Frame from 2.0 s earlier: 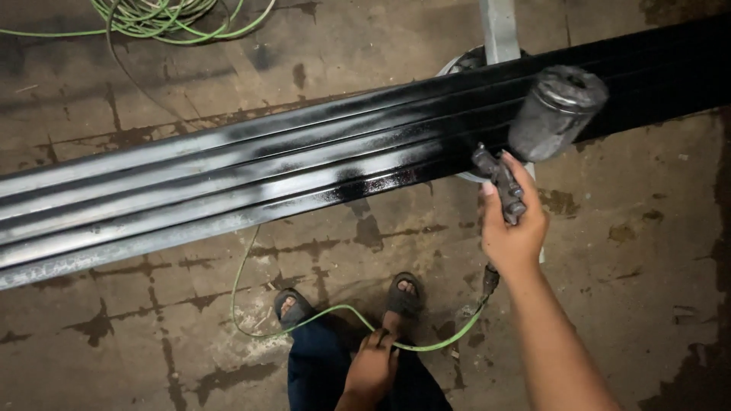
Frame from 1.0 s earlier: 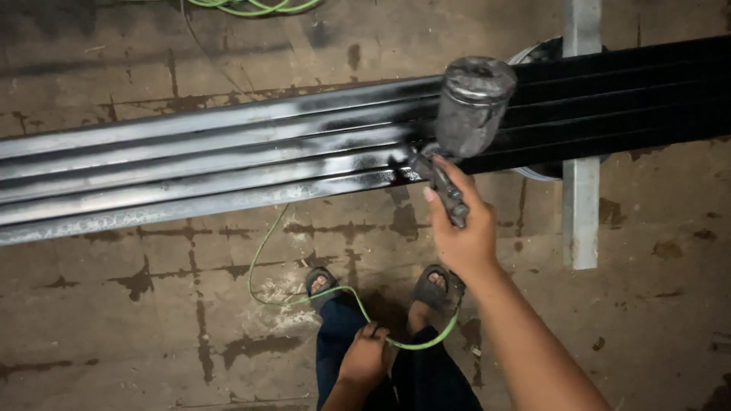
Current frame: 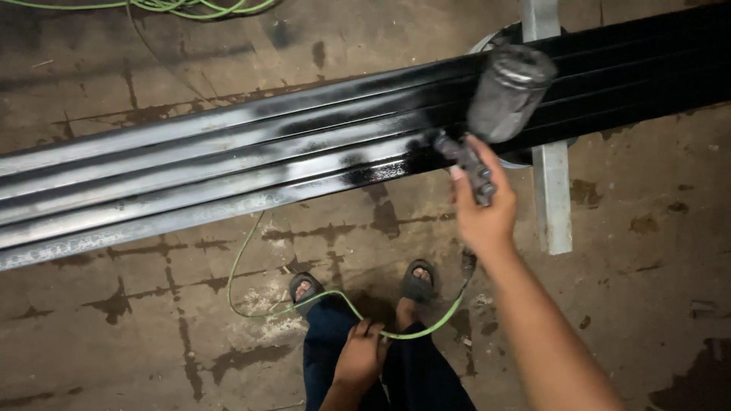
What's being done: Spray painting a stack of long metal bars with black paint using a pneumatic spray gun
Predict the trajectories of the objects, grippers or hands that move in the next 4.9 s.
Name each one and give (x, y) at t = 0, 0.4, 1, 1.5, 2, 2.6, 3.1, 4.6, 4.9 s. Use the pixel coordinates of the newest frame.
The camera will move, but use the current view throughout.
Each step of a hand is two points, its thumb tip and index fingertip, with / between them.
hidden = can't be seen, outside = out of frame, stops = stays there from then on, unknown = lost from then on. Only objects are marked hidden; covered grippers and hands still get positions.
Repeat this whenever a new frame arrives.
paint spray gun with metal cup: (493, 126) (593, 117) (454, 119) (353, 130) (382, 119) (542, 95) (563, 76) (344, 100) (459, 79)
green air hose: (348, 303) (369, 297) (354, 300) (343, 301) (340, 300) (370, 286) (383, 277) (330, 288) (347, 287)
left hand: (386, 337)/(384, 325) (408, 331)/(408, 317) (387, 339)/(386, 323) (376, 340)/(372, 323) (378, 338)/(368, 320) (402, 323)/(403, 303) (419, 311)/(417, 296) (362, 323)/(359, 307) (382, 318)/(379, 304)
right hand: (458, 170)/(470, 140) (534, 155)/(555, 126) (424, 170)/(432, 137) (336, 191)/(336, 156) (362, 173)/(368, 137) (501, 133)/(516, 102) (523, 115)/(540, 81) (332, 152)/(332, 116) (430, 121)/(442, 86)

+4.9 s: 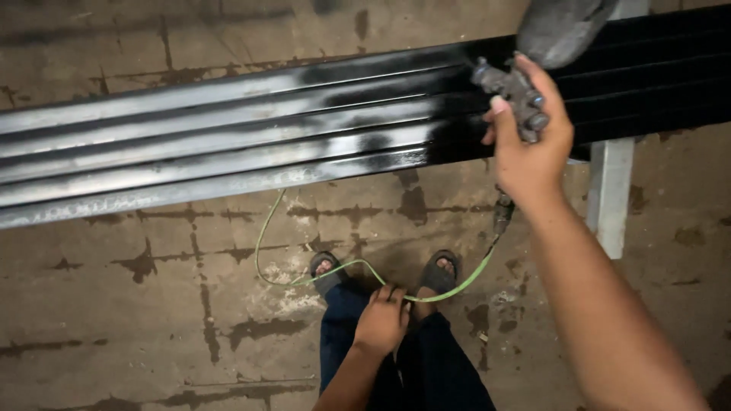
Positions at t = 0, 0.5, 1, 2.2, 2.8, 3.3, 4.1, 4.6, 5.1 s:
paint spray gun with metal cup: (544, 53) (718, 60) (642, 99) outside (557, 152) (464, 156) (630, 147) outside (580, 191)
green air hose: (372, 271) (406, 269) (404, 275) (417, 288) (371, 285) (357, 291) (376, 288) (417, 294) (373, 300)
left hand: (407, 306)/(404, 291) (443, 303)/(439, 285) (434, 317)/(436, 303) (448, 327)/(444, 309) (401, 329)/(397, 319) (382, 334)/(382, 319) (406, 329)/(407, 315) (453, 337)/(448, 326) (399, 346)/(396, 341)
right hand: (501, 99)/(520, 60) (641, 100)/(681, 61) (587, 144)/(610, 106) (669, 196)/(699, 169) (515, 204)/(530, 172) (435, 213)/(443, 179) (579, 184)/(602, 158) (689, 213)/(714, 190) (534, 239)/(546, 211)

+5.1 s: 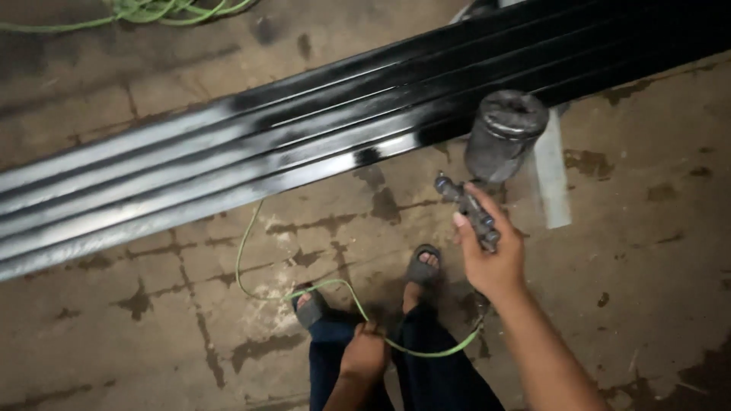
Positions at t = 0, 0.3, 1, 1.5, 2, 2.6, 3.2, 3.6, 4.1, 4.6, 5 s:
paint spray gun with metal cup: (491, 166) (393, 201) (284, 242) (417, 255) (459, 247) (447, 215) (328, 255) (299, 258) (241, 269) (160, 286) (185, 274)
green air hose: (358, 304) (314, 319) (265, 332) (309, 347) (322, 353) (319, 345) (197, 373) (211, 368) (245, 353) (229, 359) (236, 358)
left hand: (388, 344)/(386, 340) (340, 365)/(341, 353) (286, 376)/(290, 358) (391, 387)/(383, 356) (419, 358)/(398, 314) (373, 381)/(364, 381) (234, 391)/(235, 382) (245, 401)/(250, 389) (267, 402)/(266, 391) (247, 408)/(248, 398) (252, 407)/(253, 396)
right hand: (461, 217)/(468, 189) (370, 256)/(376, 225) (260, 305)/(272, 266) (360, 303)/(368, 284) (385, 313)/(381, 292) (400, 271)/(399, 301) (294, 300)/(293, 304) (273, 296)/(276, 320) (219, 316)/(226, 333) (134, 348)/(154, 352) (163, 330)/(178, 344)

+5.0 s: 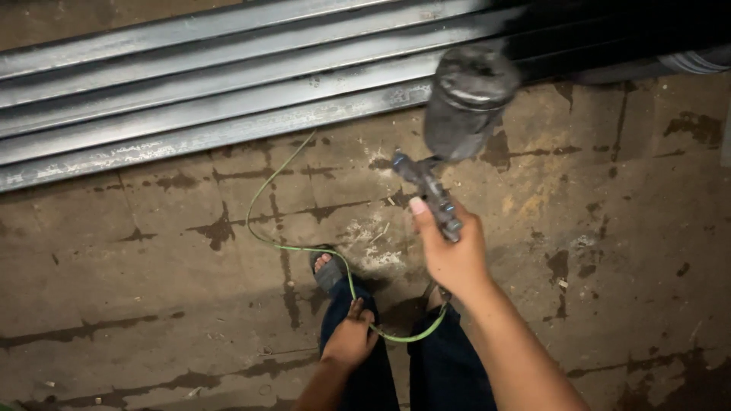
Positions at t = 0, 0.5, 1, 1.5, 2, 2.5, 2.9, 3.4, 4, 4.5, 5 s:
paint spray gun with metal cup: (452, 142) (568, 127) (661, 127) (558, 126) (461, 137) (414, 151) (469, 144) (537, 141) (656, 144) (597, 131) (518, 134)
green air hose: (352, 284) (373, 275) (392, 272) (378, 272) (367, 275) (362, 277) (366, 275) (377, 272) (390, 267) (392, 270) (377, 272)
left hand: (376, 333)/(372, 324) (403, 321)/(397, 311) (427, 312)/(419, 302) (406, 316)/(402, 304) (391, 322)/(388, 306) (386, 325)/(383, 307) (391, 325)/(387, 306) (402, 320)/(399, 304) (417, 309)/(409, 295) (418, 312)/(411, 295) (400, 317)/(397, 303)
right hand: (415, 207)/(419, 228) (517, 174)/(508, 207) (585, 169)/(567, 191) (505, 180)/(503, 206) (427, 202)/(434, 218) (399, 222)/(398, 232) (437, 205)/(440, 226) (491, 195)/(485, 222) (577, 182)/(553, 196) (534, 181)/(522, 208) (471, 191)/(470, 214)

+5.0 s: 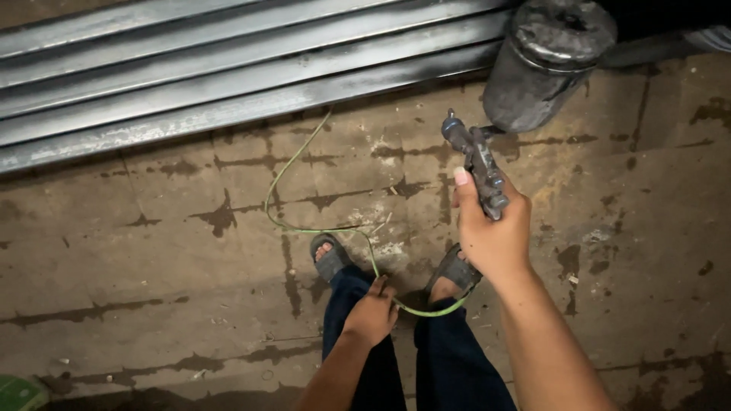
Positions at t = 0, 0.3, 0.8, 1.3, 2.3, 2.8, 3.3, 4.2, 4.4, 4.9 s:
paint spray gun with metal cup: (512, 113) (460, 118) (407, 131) (470, 128) (641, 116) (590, 105) (517, 118) (412, 139) (467, 123) (586, 106)
green air hose: (373, 263) (373, 267) (370, 271) (373, 270) (389, 262) (395, 261) (383, 263) (379, 264) (382, 262) (392, 259)
left hand: (396, 309)/(393, 294) (398, 315)/(392, 303) (394, 318)/(388, 305) (398, 319)/(393, 308) (415, 307)/(411, 289) (423, 303)/(414, 283) (409, 306)/(401, 288) (404, 313)/(396, 294) (407, 310)/(399, 292) (419, 301)/(407, 284)
right hand: (460, 175)/(460, 200) (419, 188)/(425, 205) (385, 207)/(389, 222) (433, 195)/(435, 218) (561, 161)/(540, 184) (524, 159)/(515, 190) (467, 181)/(468, 203) (399, 212)/(403, 225) (433, 196)/(435, 209) (524, 162)/(515, 191)

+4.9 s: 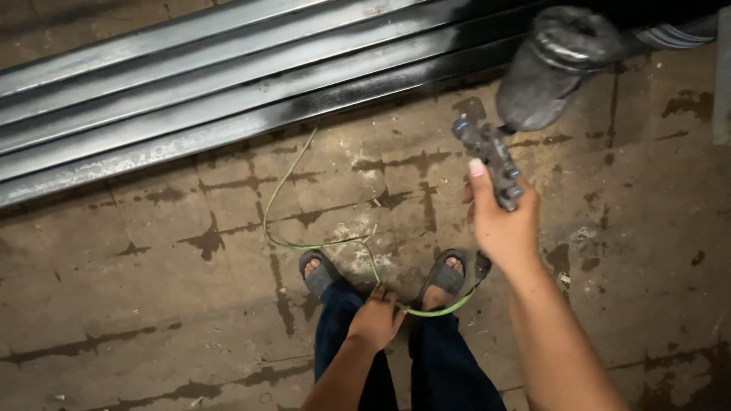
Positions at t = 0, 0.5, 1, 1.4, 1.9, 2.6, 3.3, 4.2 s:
paint spray gun with metal cup: (524, 111) (635, 101) (570, 99) (493, 110) (399, 129) (451, 122) (607, 80) (414, 109)
green air hose: (376, 271) (386, 260) (382, 261) (377, 265) (365, 269) (367, 271) (387, 258) (367, 265)
left hand: (405, 310)/(393, 294) (420, 301)/(408, 282) (413, 304)/(402, 280) (405, 310)/(396, 292) (390, 314)/(382, 289) (393, 315)/(386, 300) (421, 298)/(411, 278) (395, 307)/(388, 287)
right hand: (474, 167)/(470, 196) (561, 155)/(543, 169) (508, 152)/(506, 173) (448, 171)/(453, 190) (370, 200)/(376, 203) (416, 184)/(418, 202) (541, 131)/(535, 145) (384, 182)/(395, 197)

